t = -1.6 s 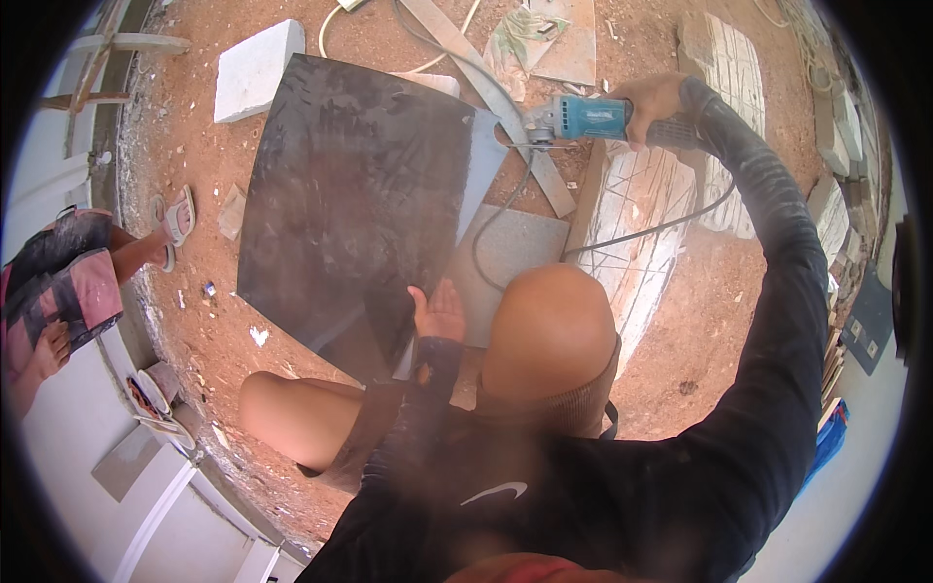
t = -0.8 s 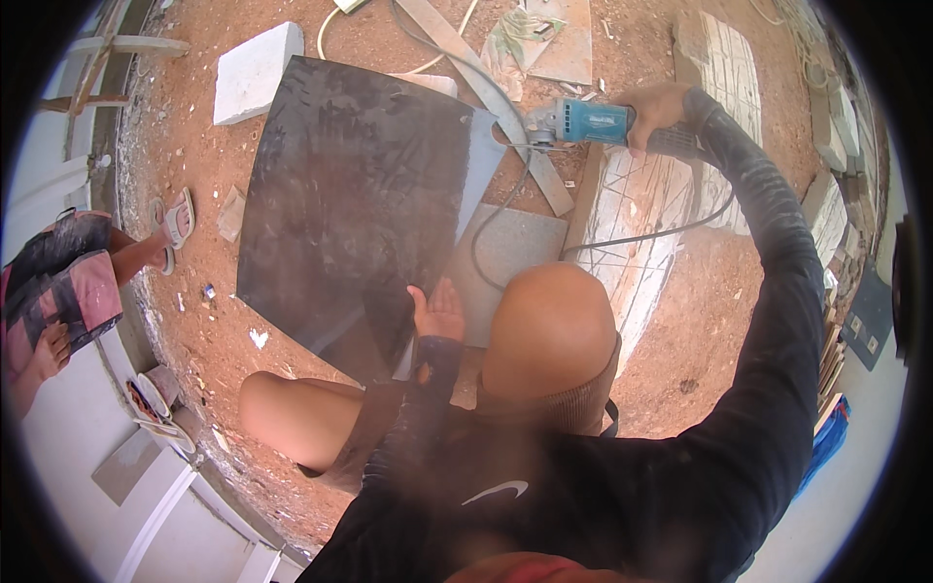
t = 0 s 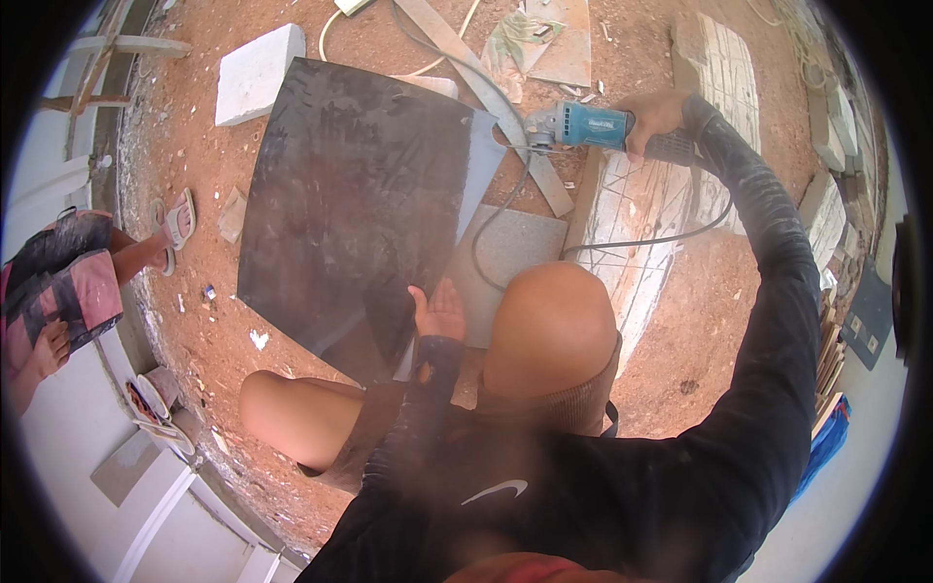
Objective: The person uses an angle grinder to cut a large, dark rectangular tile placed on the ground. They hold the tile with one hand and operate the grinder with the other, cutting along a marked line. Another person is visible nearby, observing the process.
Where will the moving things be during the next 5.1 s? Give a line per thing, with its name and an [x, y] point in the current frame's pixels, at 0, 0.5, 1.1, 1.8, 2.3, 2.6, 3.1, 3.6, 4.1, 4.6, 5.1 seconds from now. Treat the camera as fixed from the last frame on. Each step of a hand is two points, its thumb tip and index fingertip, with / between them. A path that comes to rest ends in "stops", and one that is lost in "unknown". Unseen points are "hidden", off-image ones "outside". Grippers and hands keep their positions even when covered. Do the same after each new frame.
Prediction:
teal angle grinder: [598, 127] [597, 128] [599, 132] [595, 130] [599, 138] [594, 142] [590, 141] [590, 139] [596, 138] [651, 144] [643, 179]
right hand: [640, 162]/[611, 141] [641, 163]/[614, 141] [639, 167]/[618, 148] [635, 165]/[611, 145] [628, 178]/[606, 150] [623, 181]/[602, 151] [619, 179]/[601, 156] [623, 177]/[605, 155] [627, 176]/[607, 153] [653, 189]/[654, 169] [616, 210]/[628, 207]

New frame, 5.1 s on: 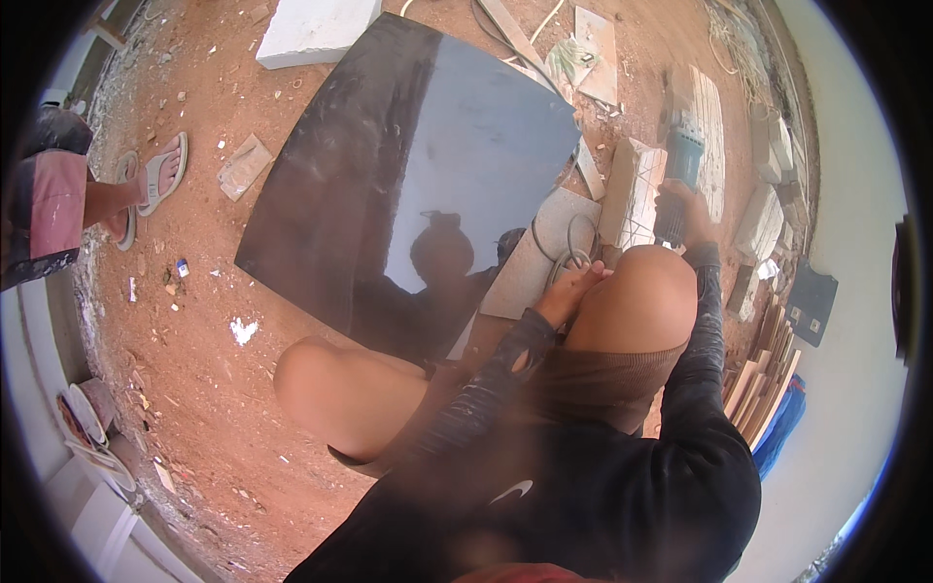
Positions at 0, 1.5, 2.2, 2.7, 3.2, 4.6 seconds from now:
teal angle grinder: [682, 163] [731, 159] [755, 82] [692, 61] [656, 82] [622, 140]
left hand: [602, 263]/[612, 277] [521, 505]/[520, 487] [791, 156]/[758, 174] [737, 121]/[726, 128] [620, 185]/[617, 198] [499, 220]/[500, 217]
right hand: [668, 182]/[666, 184] [717, 180]/[702, 189] [757, 98]/[746, 104] [713, 79]/[677, 78] [672, 108]/[662, 74] [637, 149]/[626, 120]

